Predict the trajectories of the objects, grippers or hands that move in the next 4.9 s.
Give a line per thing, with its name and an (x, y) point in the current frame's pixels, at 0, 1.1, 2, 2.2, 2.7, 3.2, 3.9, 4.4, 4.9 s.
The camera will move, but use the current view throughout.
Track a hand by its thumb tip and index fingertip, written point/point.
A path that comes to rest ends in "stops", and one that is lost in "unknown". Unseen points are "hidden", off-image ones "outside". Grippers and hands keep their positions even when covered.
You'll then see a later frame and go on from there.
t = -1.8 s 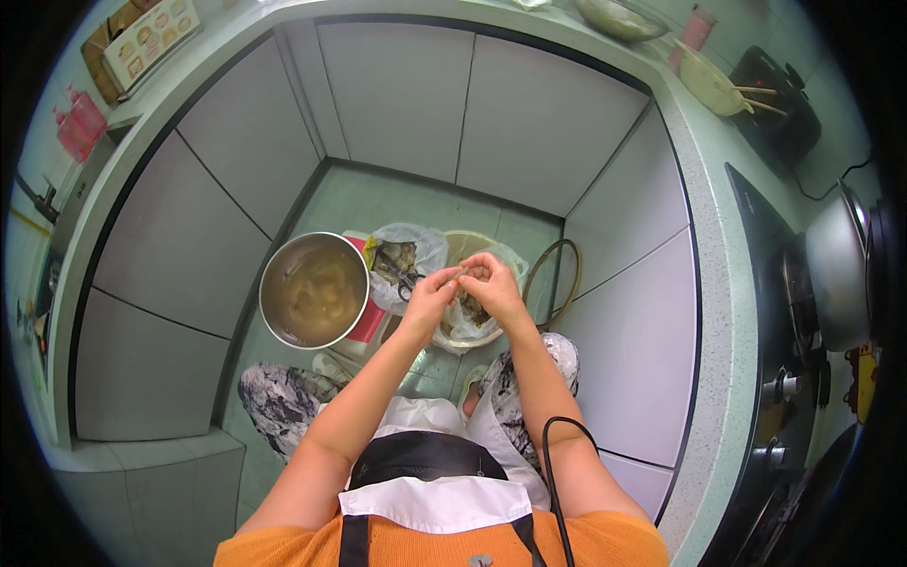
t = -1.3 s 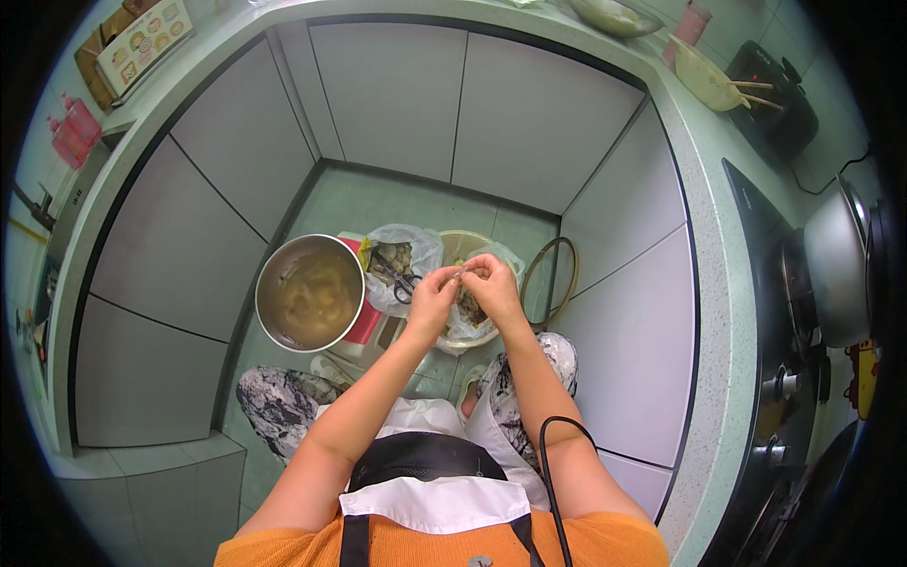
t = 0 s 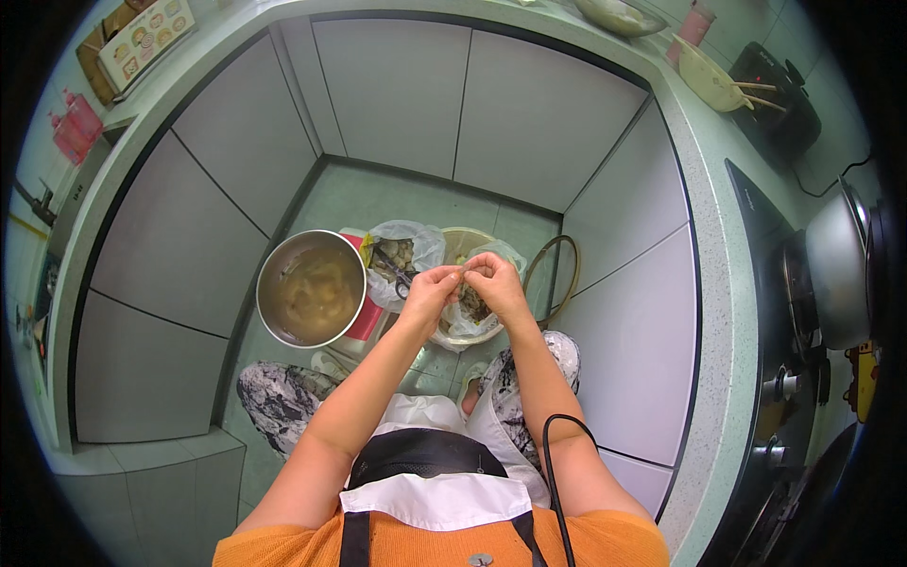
raw shrimp: (462, 271) (458, 272) (463, 273) (462, 275) (464, 275) (464, 279) (416, 296) (382, 272) hidden
left hand: (459, 274)/(465, 270) (453, 274)/(460, 270) (460, 280)/(464, 273) (457, 281)/(460, 273) (462, 281)/(466, 274) (456, 278)/(462, 275) (411, 293)/(420, 290) (377, 276)/(382, 269) (321, 318)/(317, 307)
right hand: (467, 274)/(469, 268) (470, 270)/(476, 266) (468, 275)/(469, 273) (468, 276)/(471, 275) (470, 273)/(471, 271) (475, 264)/(466, 269) (460, 269)/(456, 268) (440, 275)/(438, 273) (363, 283)/(356, 281)

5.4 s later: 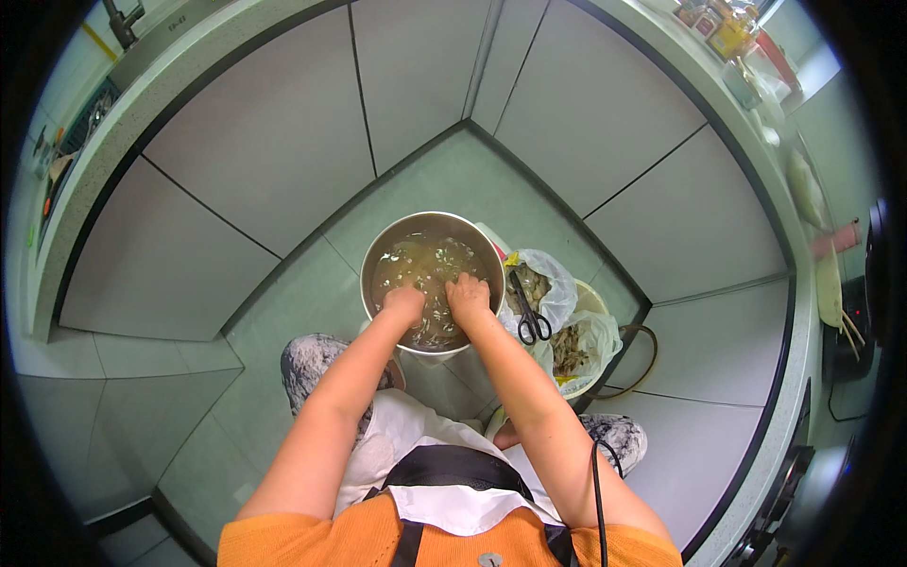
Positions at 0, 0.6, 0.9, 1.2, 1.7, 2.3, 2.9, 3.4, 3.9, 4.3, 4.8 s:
black kitchen scissors: (527, 312) (527, 312) (527, 312) (527, 312) (527, 312) (521, 304) (579, 348) (614, 368) (607, 397) stops
raw shrimp: hidden (462, 289) (465, 286) (463, 289) (415, 267) (437, 270) (451, 262) (514, 279) (596, 324) (589, 338) (579, 342)
left hand: (411, 316)/(414, 304) (413, 287)/(409, 276) (438, 284)/(439, 283) (443, 273)/(450, 274) (414, 271)/(417, 275) (432, 279)/(434, 279) (440, 272)/(446, 269) (508, 283)/(512, 278) (589, 329)/(589, 322) (585, 345)/(591, 335) (576, 347)/(581, 340)
right hand: (456, 297)/(455, 288) (480, 290)/(483, 287) (486, 292)/(488, 286) (472, 304)/(469, 287) (504, 305)/(497, 295) (524, 321)/(527, 303) (572, 345)/(568, 328) (601, 375)/(596, 355) (592, 401)/(587, 381) (593, 394)/(585, 378) (590, 392)/(580, 385)

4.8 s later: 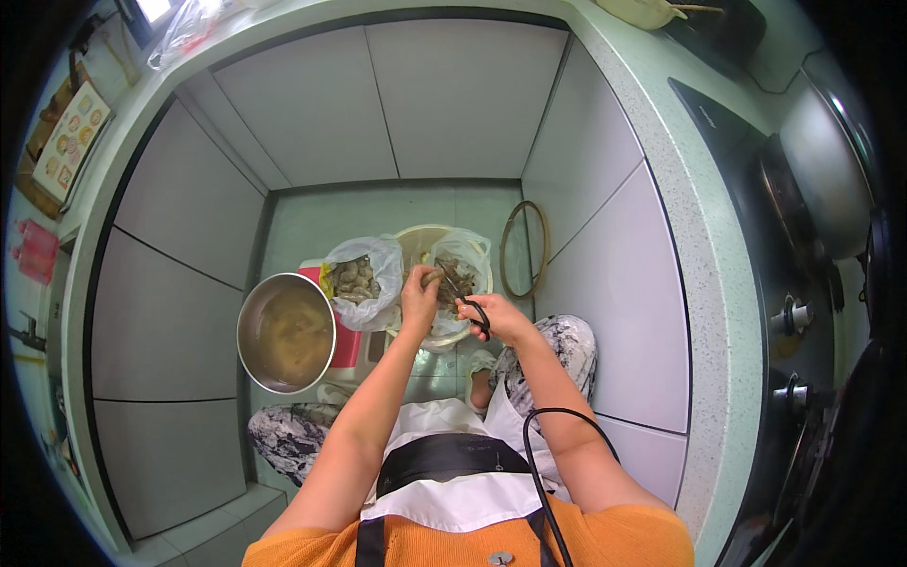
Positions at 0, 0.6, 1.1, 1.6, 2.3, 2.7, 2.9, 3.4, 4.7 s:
black kitchen scissors: (465, 301) (460, 302) (457, 308) (458, 308) (458, 307) (460, 313) stops
raw shrimp: (432, 275) (430, 281) (427, 282) (426, 284) (425, 277) (430, 280) (426, 270) (412, 264) (423, 278)
left hand: (435, 281)/(433, 272) (427, 280)/(429, 276) (430, 283)/(429, 275) (428, 283)/(426, 277) (419, 281)/(422, 273) (419, 281)/(423, 272) (418, 278)/(414, 261) (401, 270)/(397, 253) (416, 276)/(423, 267)
right hand: (460, 308)/(456, 308) (458, 304)/(451, 308) (454, 310)/(449, 312) (454, 317)/(450, 314) (454, 317)/(451, 309) (454, 324)/(451, 312) (455, 322)/(453, 308) (466, 331)/(459, 312) (462, 330)/(458, 314)

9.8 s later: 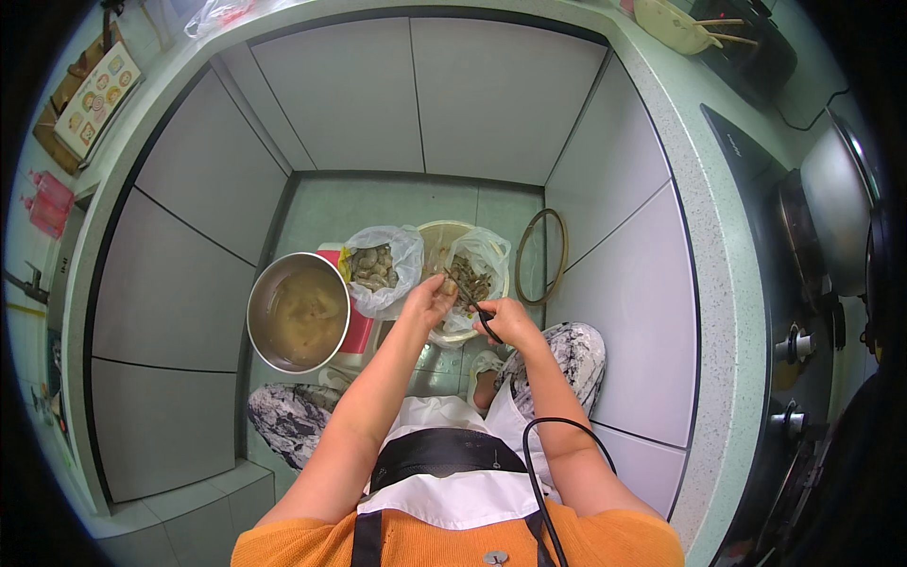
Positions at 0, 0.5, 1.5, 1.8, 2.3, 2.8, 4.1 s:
black kitchen scissors: (476, 306) (476, 305) (478, 309) (475, 310) (471, 311) (462, 316) (462, 280)
raw shrimp: (448, 286) (446, 285) (442, 289) (439, 293) (442, 300) (437, 307) (400, 275)
left hand: (437, 274)/(442, 274) (436, 272)/(441, 274) (436, 276)/(439, 277) (438, 276)/(439, 282) (442, 279)/(443, 286) (432, 287)/(434, 289) (382, 264)/(392, 262)
right hand: (475, 327)/(474, 309) (477, 324)/(477, 304) (469, 322)/(468, 303) (460, 315)/(461, 305) (459, 316)/(460, 309) (453, 318)/(455, 317) (456, 303)/(453, 284)

